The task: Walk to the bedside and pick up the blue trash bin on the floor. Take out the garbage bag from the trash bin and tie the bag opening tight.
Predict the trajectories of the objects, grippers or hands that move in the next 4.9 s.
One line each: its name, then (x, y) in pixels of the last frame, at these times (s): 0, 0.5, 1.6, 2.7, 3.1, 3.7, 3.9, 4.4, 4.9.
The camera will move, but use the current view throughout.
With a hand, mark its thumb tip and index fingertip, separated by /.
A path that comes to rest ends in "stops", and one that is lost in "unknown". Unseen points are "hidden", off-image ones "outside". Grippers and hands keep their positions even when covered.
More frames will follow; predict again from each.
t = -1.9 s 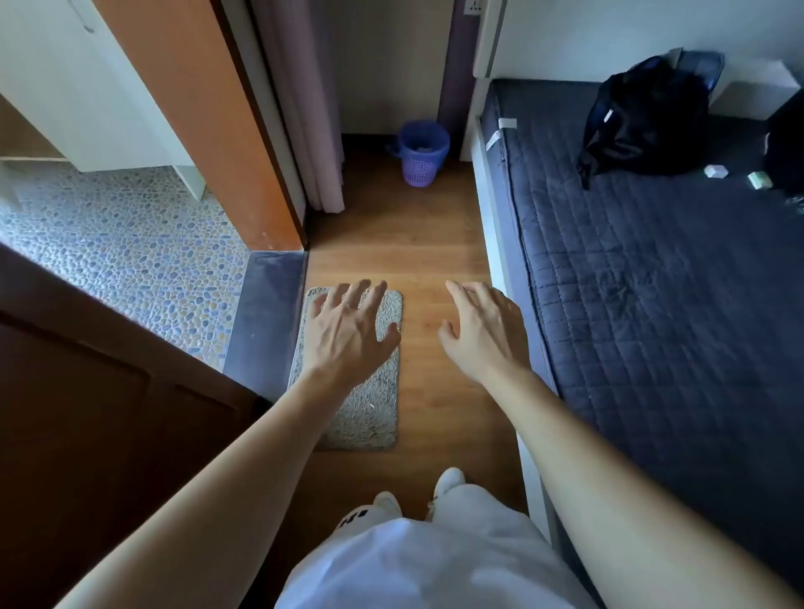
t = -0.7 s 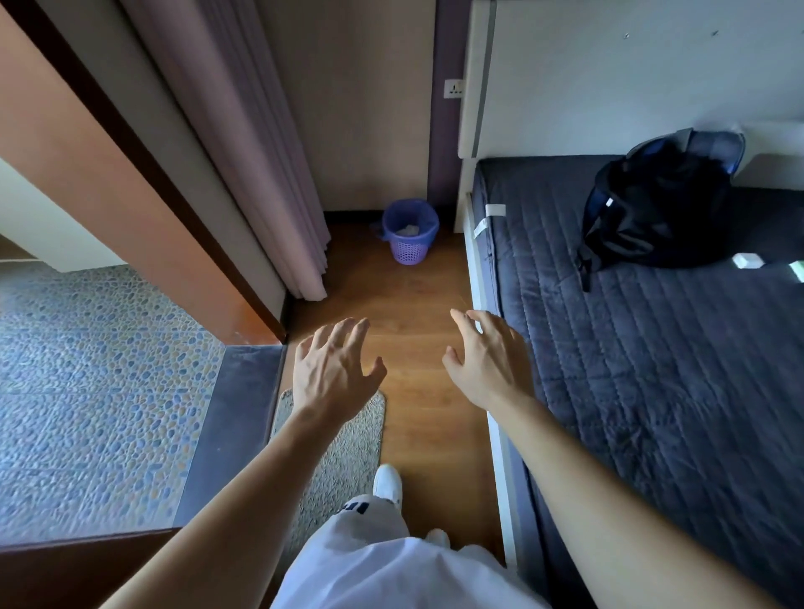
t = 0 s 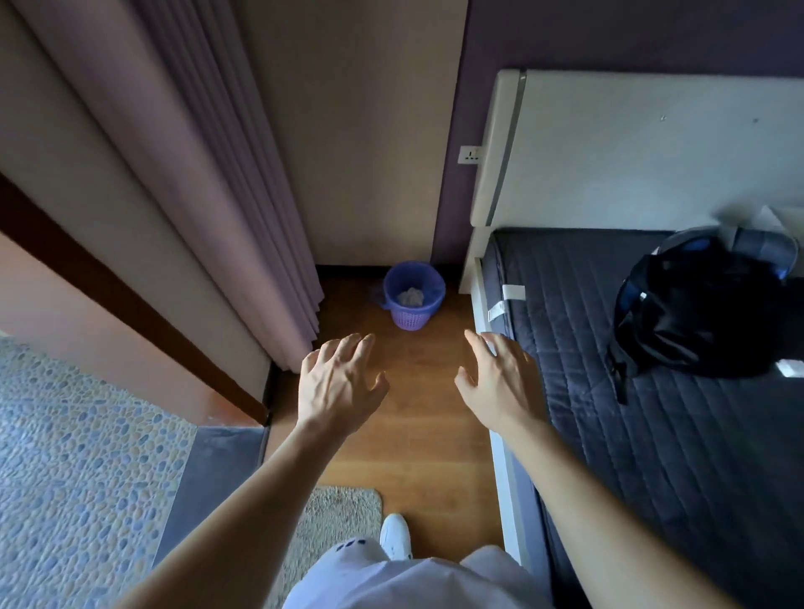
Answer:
left hand: (383, 378)/(367, 341) (395, 287)/(382, 264) (396, 199)/(387, 190) (394, 285)/(387, 280) (388, 283)/(385, 285) (394, 284)/(395, 286) (384, 280)/(383, 279) (373, 286)/(370, 296) (390, 270)/(393, 273)
right hand: (462, 373)/(469, 336) (460, 289)/(467, 268) (453, 199)/(458, 184) (438, 283)/(442, 280) (439, 286)/(443, 292) (426, 282)/(427, 284) (430, 282)/(430, 280) (444, 282)/(462, 290) (444, 284)/(443, 287)

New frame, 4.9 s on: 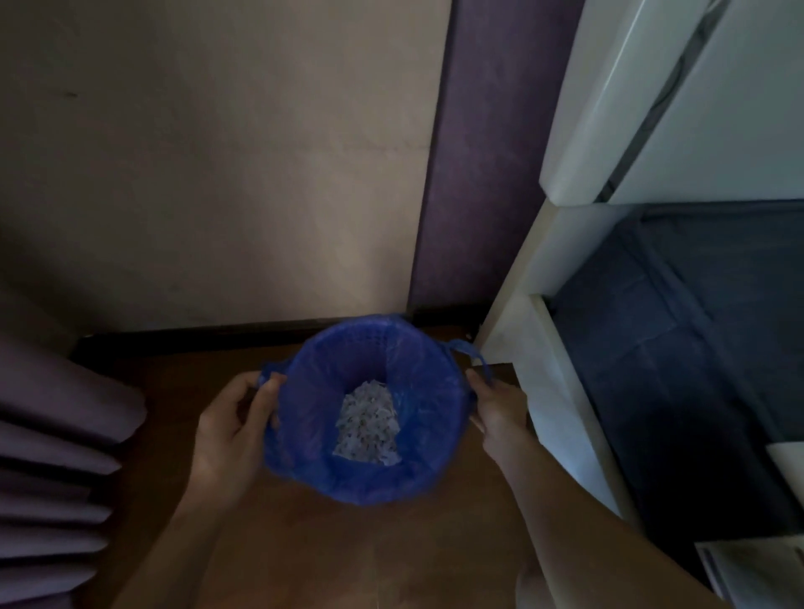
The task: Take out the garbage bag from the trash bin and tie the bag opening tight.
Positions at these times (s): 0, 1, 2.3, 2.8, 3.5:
blue plastic garbage bag: (371, 412) (393, 435) (413, 402) (431, 432) (442, 417)
left hand: (275, 380)/(291, 393) (325, 360)/(344, 363) (371, 346)/(378, 360) (358, 451)/(363, 458) (367, 345)/(375, 361)
right hand: (462, 376)/(461, 386) (448, 346)/(426, 339) (469, 313)/(469, 334) (492, 425)/(489, 436) (507, 317)/(495, 343)

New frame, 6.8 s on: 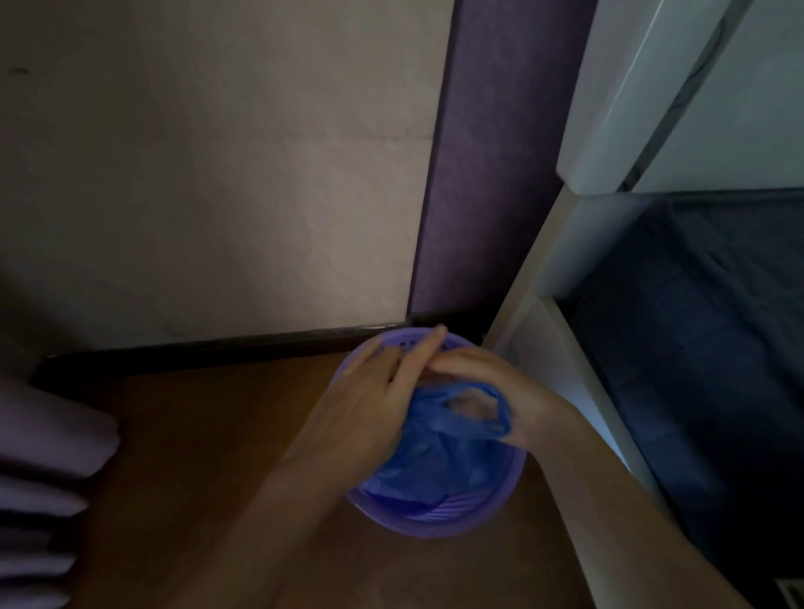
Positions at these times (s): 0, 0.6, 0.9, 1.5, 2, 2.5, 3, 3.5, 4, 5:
blue plastic garbage bag: (433, 450) (416, 455) (435, 438) (437, 450) (421, 451) (392, 444) (404, 434) (410, 432) (416, 437) (411, 433)
left hand: (411, 412)/(435, 335) (406, 412)/(417, 404) (412, 416)/(424, 406) (403, 402)/(412, 367) (411, 391)/(406, 386) (391, 374)/(389, 369) (386, 372)/(382, 366) (365, 408)/(351, 412) (349, 385)/(352, 407) (331, 338)/(349, 362)
right hand: (417, 370)/(396, 369) (399, 423)/(423, 412) (424, 355)/(436, 388) (411, 386)/(404, 389) (432, 398)/(419, 381) (391, 411)/(399, 374) (417, 350)/(429, 391) (481, 316)/(502, 351) (495, 314)/(503, 341) (491, 321)/(477, 335)

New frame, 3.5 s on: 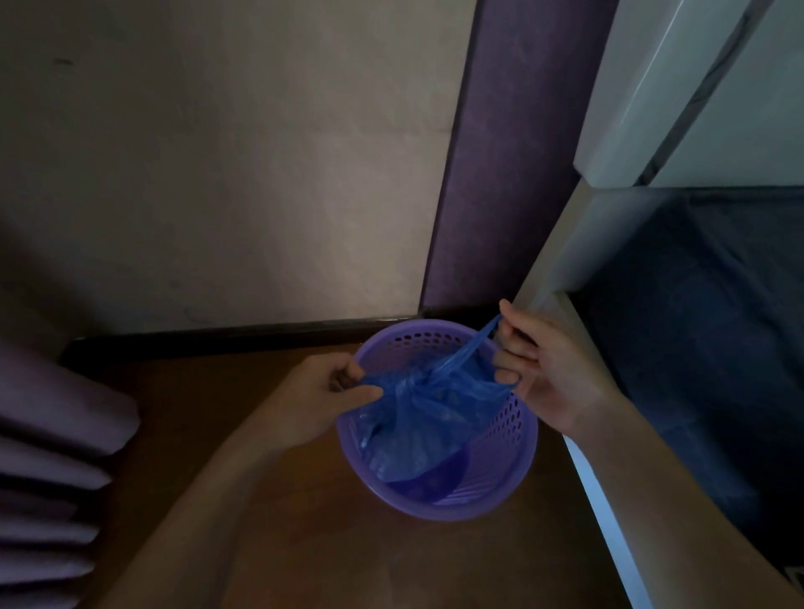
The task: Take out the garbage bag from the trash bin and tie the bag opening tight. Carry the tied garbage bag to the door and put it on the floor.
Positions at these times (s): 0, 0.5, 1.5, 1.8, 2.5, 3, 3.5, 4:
left hand: (380, 392)/(367, 395) (367, 368)/(369, 388) (350, 323)/(367, 346) (385, 307)/(383, 342) unknown
right hand: (496, 304)/(517, 338) (510, 304)/(517, 329) (505, 310)/(491, 324) (465, 303)/(450, 316) unknown

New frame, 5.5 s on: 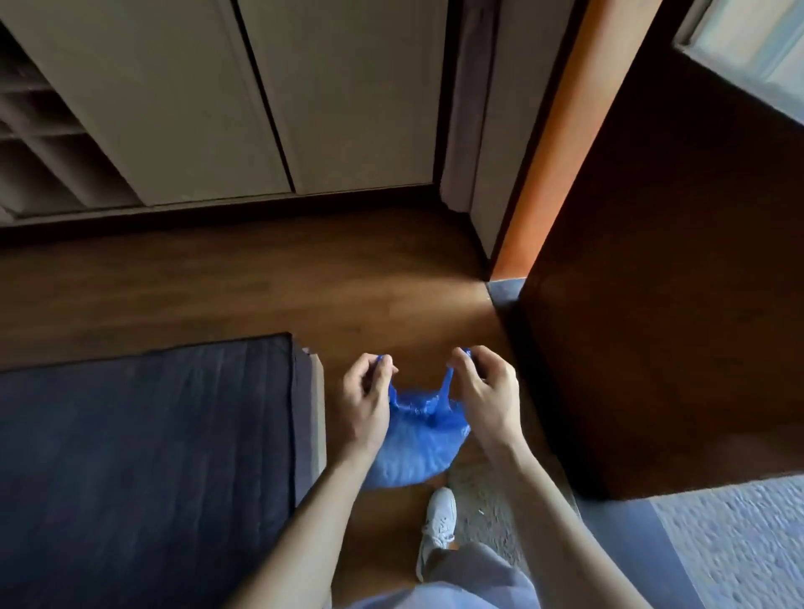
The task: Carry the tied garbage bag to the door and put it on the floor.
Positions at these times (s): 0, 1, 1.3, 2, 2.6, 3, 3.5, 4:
blue plastic garbage bag: (417, 439) (372, 202) (336, 137) (286, 108) (210, 102) (134, 121) (12, 136) outside
left hand: (385, 359)/(392, 378) (340, 156)/(349, 172) (313, 121)/(320, 134) (250, 90)/(258, 105) (173, 101)/(187, 108) (83, 121)/(99, 125) outside outside
right hand: (457, 353)/(462, 381) (383, 154)/(385, 171) (347, 127)/(356, 140) (279, 79)/(289, 86) (191, 80)/(198, 81) (93, 97)/(110, 105) outside/(4, 124) outside

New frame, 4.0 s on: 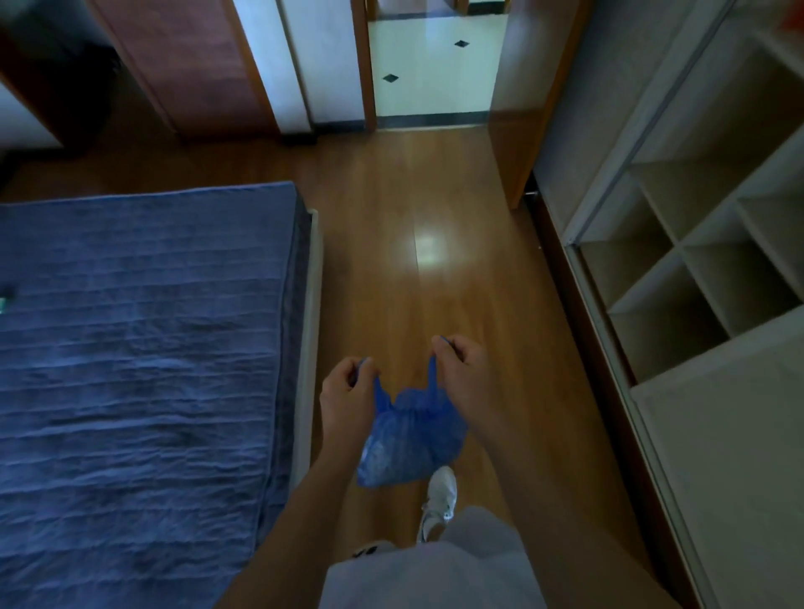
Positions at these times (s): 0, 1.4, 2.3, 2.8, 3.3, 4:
blue plastic garbage bag: (411, 437) (358, 95) (364, 13) (336, 6) outside outside
left hand: (370, 364)/(375, 383) (334, 92)/(338, 95) (340, 13)/(347, 13) outside outside outside
right hand: (432, 339)/(434, 366) (381, 70)/(374, 82) outside/(377, 10) outside outside outside

